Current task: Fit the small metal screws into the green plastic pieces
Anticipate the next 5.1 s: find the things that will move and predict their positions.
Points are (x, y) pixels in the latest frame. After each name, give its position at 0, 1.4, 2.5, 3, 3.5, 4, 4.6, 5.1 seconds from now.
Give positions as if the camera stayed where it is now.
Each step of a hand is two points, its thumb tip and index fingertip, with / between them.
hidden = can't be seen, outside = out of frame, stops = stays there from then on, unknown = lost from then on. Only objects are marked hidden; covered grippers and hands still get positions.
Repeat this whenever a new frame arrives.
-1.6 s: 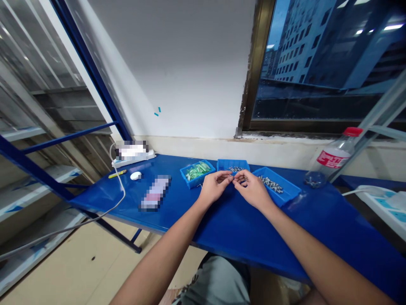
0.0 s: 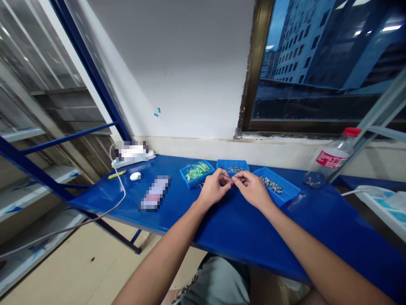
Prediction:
small metal screw: (231, 179) (238, 171) (233, 176) (230, 181) (232, 179) (232, 180) (232, 181) hidden
left hand: (232, 185)/(229, 179) (231, 188)/(237, 187) (231, 180)/(232, 175) (232, 185)/(232, 183) (232, 181)/(232, 181) (231, 185)/(232, 180) (230, 187)/(233, 174) (236, 189)/(240, 185)
right hand: (235, 179)/(233, 181) (238, 169)/(236, 178) (234, 181)/(233, 178) (233, 182)/(233, 182) (236, 183)/(233, 180) (234, 183)/(233, 181) (237, 186)/(233, 184) (259, 170)/(254, 168)

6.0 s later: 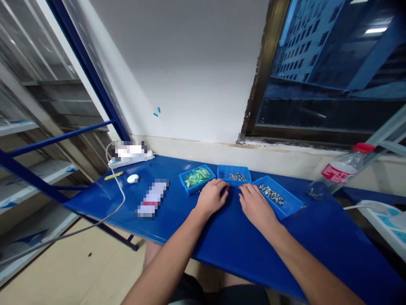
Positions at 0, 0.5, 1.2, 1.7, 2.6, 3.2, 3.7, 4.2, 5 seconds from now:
left hand: (226, 190)/(231, 189) (234, 192)/(238, 191) (234, 192)/(237, 190) (232, 189)/(237, 185) (236, 194)/(238, 189) (233, 199)/(238, 185) (230, 185)/(229, 176) (223, 180)/(224, 175) (224, 182)/(226, 178)
right hand: (242, 194)/(236, 190) (241, 196)/(240, 194) (240, 198)/(237, 198) (235, 191)/(234, 190) (237, 193)/(236, 189) (236, 196)/(236, 196) (233, 192)/(233, 196) (227, 194)/(225, 193) (230, 199)/(226, 201)

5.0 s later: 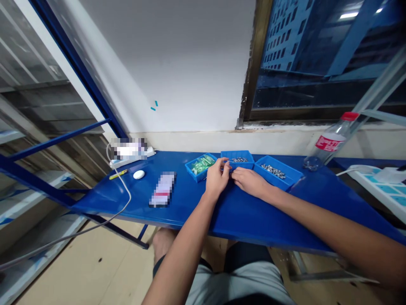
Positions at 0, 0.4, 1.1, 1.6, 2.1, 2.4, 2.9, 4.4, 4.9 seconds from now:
small metal screw: hidden (234, 167) (238, 168) (237, 170) (240, 170) (236, 172) (238, 174) (243, 161) (238, 169)
left hand: (229, 164)/(230, 160) (230, 165)/(232, 162) (238, 170)/(239, 167) (235, 172)/(240, 169) (241, 172)/(241, 170) (235, 173)/(235, 167) (238, 178)/(235, 172) (230, 178)/(236, 176) (229, 177)/(234, 175)
right hand: (235, 181)/(231, 183) (240, 172)/(232, 169) (241, 171)/(239, 170) (238, 173)/(240, 171) (241, 172)/(240, 169) (238, 175)/(236, 172) (239, 173)/(239, 174) (245, 160)/(243, 163) (237, 170)/(239, 176)

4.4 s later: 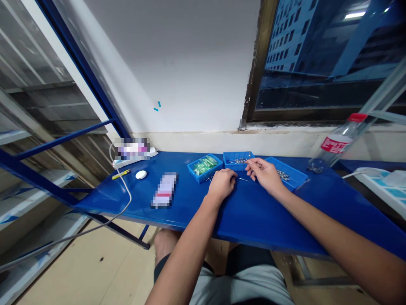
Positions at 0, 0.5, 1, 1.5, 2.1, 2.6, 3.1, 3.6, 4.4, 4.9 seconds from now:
small metal screw: (247, 162) (241, 170) stops
left hand: (233, 179)/(239, 177) (231, 178)/(237, 176) (232, 177)/(238, 176) (235, 176)/(236, 173) (241, 172)/(245, 168) (236, 172)/(238, 170) (238, 178)/(236, 174) (235, 174)/(235, 169) (241, 171)/(239, 162) (236, 171)/(239, 168)
right hand: (248, 161)/(246, 164) (241, 171)/(242, 177) (241, 172)/(240, 174) (241, 172)/(238, 167) (243, 172)/(242, 168) (241, 171)/(239, 169) (241, 172)/(238, 172) (243, 169)/(241, 170) (242, 174)/(240, 174) (243, 168)/(241, 173)

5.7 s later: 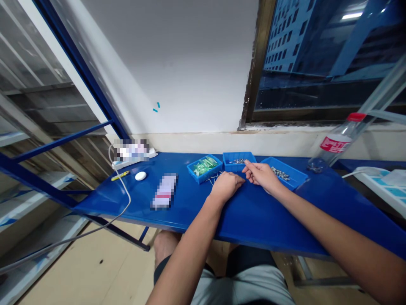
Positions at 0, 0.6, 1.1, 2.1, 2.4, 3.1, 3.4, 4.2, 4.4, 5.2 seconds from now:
small metal screw: (245, 162) (242, 168) (241, 174) (239, 173) (240, 170) (243, 163) hidden hidden hidden hidden
right hand: (245, 162)/(244, 172) (243, 170)/(243, 169) (242, 177)/(242, 175) (241, 174)/(240, 174) (242, 173)/(239, 174) (242, 165)/(243, 172) (233, 183)/(224, 181) (231, 184)/(221, 179) (232, 184)/(222, 182) (241, 174)/(234, 172)

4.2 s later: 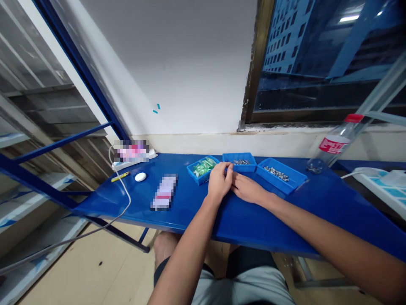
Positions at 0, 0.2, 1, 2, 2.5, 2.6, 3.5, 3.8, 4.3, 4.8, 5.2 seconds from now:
small metal screw: hidden hidden (235, 170) (239, 174) (240, 171) (239, 172) (243, 162) (242, 165) (242, 167) stops
left hand: (232, 167)/(235, 167) (232, 167)/(235, 167) (232, 166)/(235, 166) (240, 180)/(237, 165) (239, 172)/(234, 161) (239, 170)/(232, 159) (229, 168)/(230, 162) (230, 177)/(231, 174) (241, 185)/(237, 176) (232, 184)/(227, 175) (234, 186)/(229, 178)
right hand: (231, 185)/(220, 180) (232, 185)/(222, 183) (240, 175)/(234, 173) (242, 176)/(240, 177) (243, 173)/(243, 175) (241, 174)/(240, 177) (244, 162)/(242, 170) (243, 165)/(242, 176) (243, 167)/(241, 177) stops

